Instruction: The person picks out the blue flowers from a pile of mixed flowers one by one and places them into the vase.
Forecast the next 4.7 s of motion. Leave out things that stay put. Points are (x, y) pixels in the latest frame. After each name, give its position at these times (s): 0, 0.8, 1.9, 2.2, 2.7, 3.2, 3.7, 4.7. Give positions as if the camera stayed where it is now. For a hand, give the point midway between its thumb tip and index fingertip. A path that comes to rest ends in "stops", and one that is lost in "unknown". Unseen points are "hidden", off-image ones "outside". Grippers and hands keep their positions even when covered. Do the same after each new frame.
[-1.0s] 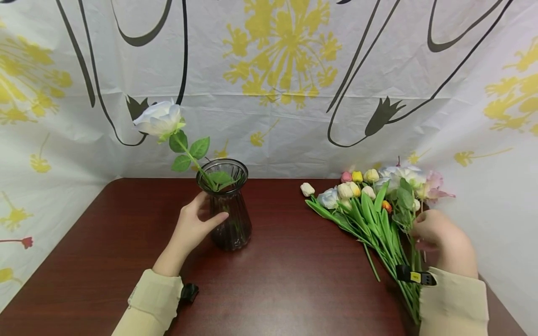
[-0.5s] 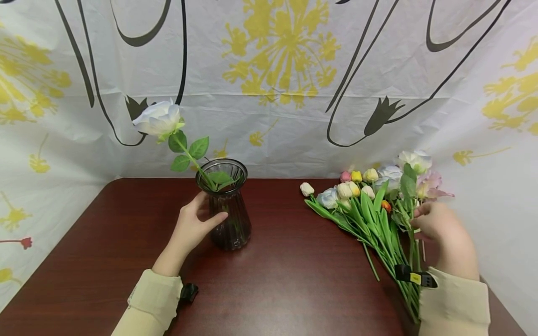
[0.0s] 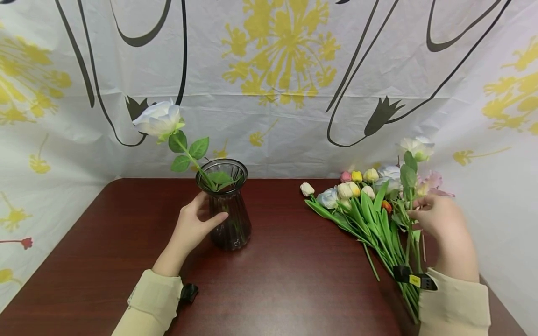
pale blue rose: (409, 184) (397, 173) (392, 164) (386, 161) (371, 156) (364, 155) (349, 154) (326, 166)
left hand: (226, 199) (226, 199) (225, 202) (220, 211) (252, 216) (270, 210) (285, 205) (312, 215)
right hand: (415, 211) (399, 199) (391, 186) (383, 185) (367, 185) (358, 182) (346, 180) (323, 191)

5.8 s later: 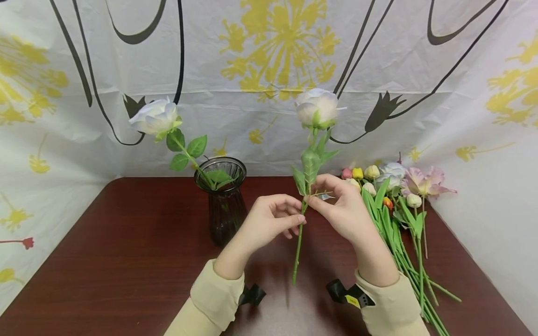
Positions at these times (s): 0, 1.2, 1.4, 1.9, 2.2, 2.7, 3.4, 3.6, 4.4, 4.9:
pale blue rose: (310, 173) (288, 167) (281, 165) (259, 162) (239, 157) (199, 150) (161, 141) (149, 139) (126, 139) (121, 141)
left hand: (309, 215) (296, 209) (292, 206) (283, 201) (275, 195) (253, 185) (227, 172) (221, 170) (202, 163) (195, 162)
right hand: (313, 194) (310, 190) (309, 190) (306, 195) (303, 197) (291, 202) (265, 208) (260, 211) (246, 214) (243, 214)

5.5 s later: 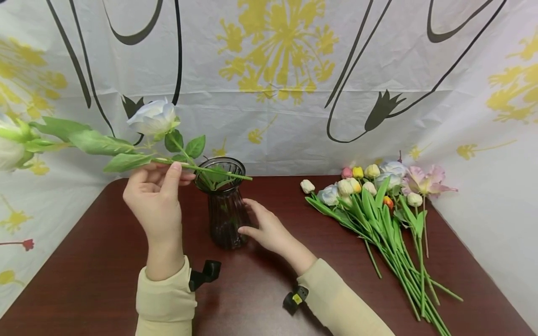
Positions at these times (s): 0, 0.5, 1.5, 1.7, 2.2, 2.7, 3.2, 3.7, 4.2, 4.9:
pale blue rose: (105, 147) (93, 153) (98, 141) (111, 133) (137, 126) (161, 130) (168, 135) (176, 140) (183, 147) (194, 158)
left hand: (181, 162) (172, 161) (173, 162) (182, 163) (200, 168) (214, 173) (217, 176) (220, 177) (219, 179) (215, 180)

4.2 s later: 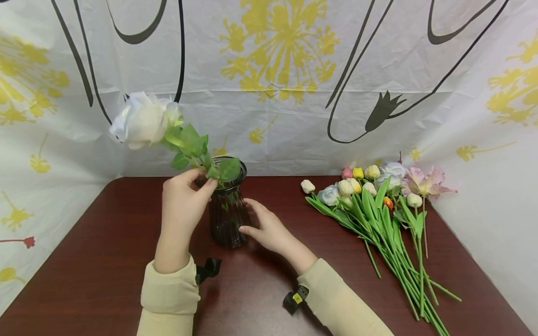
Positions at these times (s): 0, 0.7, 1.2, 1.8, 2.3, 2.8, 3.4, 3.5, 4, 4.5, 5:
pale blue rose: (185, 146) (196, 157) (201, 158) stops
left hand: (220, 177) (216, 178) (202, 177) (205, 187) (213, 194) (222, 198) stops
right hand: (246, 214) (246, 213) (246, 214) (246, 214) (246, 213) (246, 213) (248, 212) (250, 213) (272, 209) (306, 200) (340, 207)

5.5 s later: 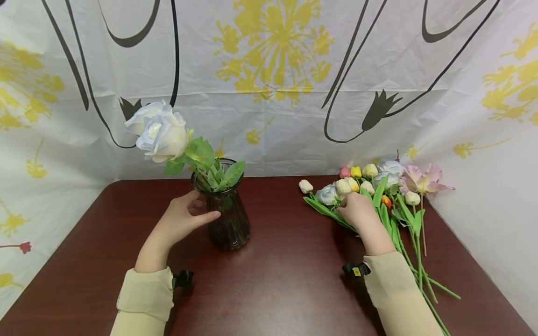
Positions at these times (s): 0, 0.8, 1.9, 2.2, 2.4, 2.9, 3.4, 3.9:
pale blue rose: (336, 203) (338, 205) (341, 208) (341, 208) (341, 208) (341, 207) (339, 204) (340, 191)
white tulip: (328, 210) (328, 210) (328, 210) (328, 210) (328, 210) (328, 211) (327, 205) (327, 192)
right hand: (348, 211) (355, 215) (358, 215) (357, 214) (358, 213) (354, 216) (355, 212) (352, 200)

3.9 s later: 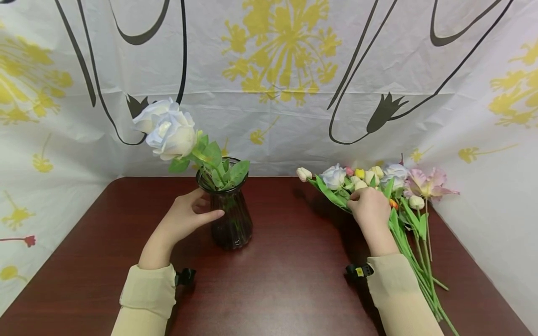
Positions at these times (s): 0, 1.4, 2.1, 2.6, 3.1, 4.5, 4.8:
pale blue rose: (346, 192) (346, 183) (348, 180) (352, 177) (355, 175) (368, 172) (374, 170)
white tulip: (331, 193) (334, 198) (328, 198) (323, 209) stops
pink tulip: (349, 172) (345, 149) (330, 137) (320, 134) (325, 192) stops
right hand: (356, 202) (355, 185) (356, 180) (361, 176) (364, 176) (379, 170) (384, 170)

